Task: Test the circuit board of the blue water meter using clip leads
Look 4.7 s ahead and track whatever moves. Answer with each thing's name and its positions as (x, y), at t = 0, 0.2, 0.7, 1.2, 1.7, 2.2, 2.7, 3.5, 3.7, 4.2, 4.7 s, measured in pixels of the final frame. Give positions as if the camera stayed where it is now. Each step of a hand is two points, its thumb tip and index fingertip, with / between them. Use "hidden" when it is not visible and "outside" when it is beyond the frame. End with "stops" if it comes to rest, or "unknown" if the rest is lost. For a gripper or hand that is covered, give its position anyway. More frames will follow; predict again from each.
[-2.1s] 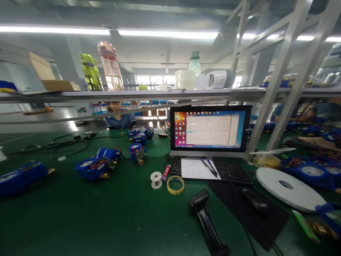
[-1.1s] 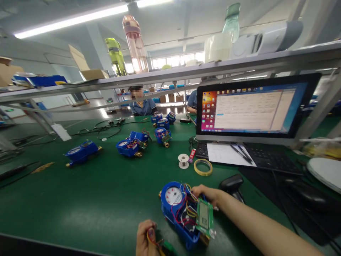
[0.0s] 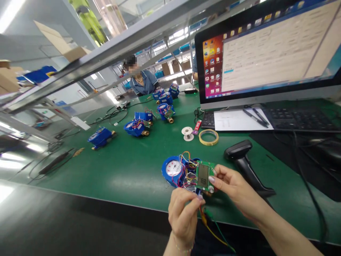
yellow and green clip leads: (207, 216) (206, 214) (206, 212) (207, 216) (204, 217) (202, 215) (201, 212) stops
left hand: (198, 199)/(202, 201) (200, 197)/(204, 198) (197, 194)/(199, 199) (198, 199)/(200, 200) (195, 199)/(196, 202) (191, 196)/(193, 201) (193, 195)/(197, 197) (192, 195)/(196, 198) (192, 193)/(197, 196) (192, 192)/(197, 195) (193, 193)/(199, 194)
right hand: (207, 178)/(214, 182) (207, 178)/(216, 184) (208, 177)/(216, 183) (211, 179)/(215, 188) (208, 178)/(213, 187) (205, 178)/(212, 186) (206, 180)/(213, 189) stops

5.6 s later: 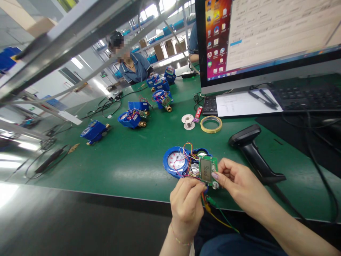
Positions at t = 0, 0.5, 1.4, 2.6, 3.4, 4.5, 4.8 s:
green circuit board with LCD: (208, 171) (208, 169) (210, 169) (209, 169) (212, 165) (208, 166) (209, 162)
yellow and green clip leads: (209, 204) (209, 203) (211, 203) (211, 202) (214, 196) (215, 204) (216, 207)
right hand: (213, 172)/(219, 179) (213, 171)/(218, 178) (214, 171)/(221, 178) (214, 170)/(221, 177) (217, 168)/(217, 167) (216, 167)/(216, 169) (214, 165)/(215, 165)

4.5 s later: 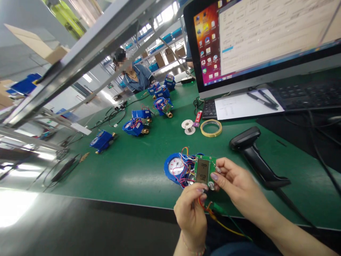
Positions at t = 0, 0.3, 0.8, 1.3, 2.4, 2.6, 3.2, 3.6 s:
green circuit board with LCD: (205, 172) (205, 168) (207, 174) (210, 177) (210, 178) (209, 178) (206, 174) (206, 173)
yellow and green clip leads: (212, 210) (212, 214) (211, 214) (213, 213) (212, 209) (212, 209) (211, 204) (212, 203)
left hand: (200, 194)/(202, 193) (199, 197)/(201, 196) (196, 201)/(203, 201) (205, 206)/(209, 202) (200, 192)/(209, 193) (200, 191)/(209, 192) (199, 188)/(205, 188) (199, 186)/(205, 185)
right hand: (211, 173)/(213, 175) (210, 171)/(211, 171) (211, 176)/(214, 177) (213, 179)/(214, 179) (215, 179)/(215, 180) (215, 178)/(215, 180) (211, 177)/(212, 174) (209, 174)/(212, 171)

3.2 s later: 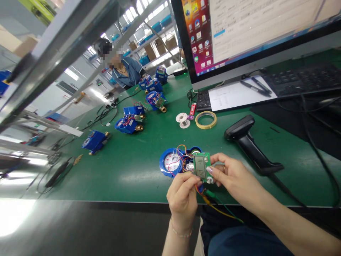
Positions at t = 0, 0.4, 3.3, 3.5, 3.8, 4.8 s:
green circuit board with LCD: (202, 166) (202, 165) (203, 158) (204, 165) (208, 167) (218, 166)
yellow and green clip leads: (208, 196) (208, 195) hidden (211, 198) (210, 212) (218, 216)
right hand: (207, 169)/(208, 166) (204, 167)/(207, 163) (318, 126)/(309, 119) (247, 163)/(235, 156) (208, 177)/(202, 166) (218, 172)/(217, 170)

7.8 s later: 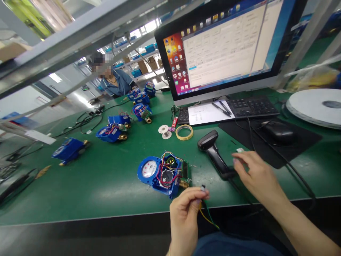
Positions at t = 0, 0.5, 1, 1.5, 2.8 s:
yellow and green clip leads: (204, 207) (191, 203) (191, 206) (188, 214) (184, 204)
green lighter: (240, 151) (246, 159) stops
left hand: (199, 194)/(205, 195) (181, 196)/(185, 196) (183, 197)/(184, 196) (183, 199)/(182, 202) (179, 201)/(182, 198)
right hand: (233, 161)/(230, 157) (187, 169)/(184, 170) (187, 172)/(191, 166) (187, 174)/(191, 168) (183, 175)/(187, 172)

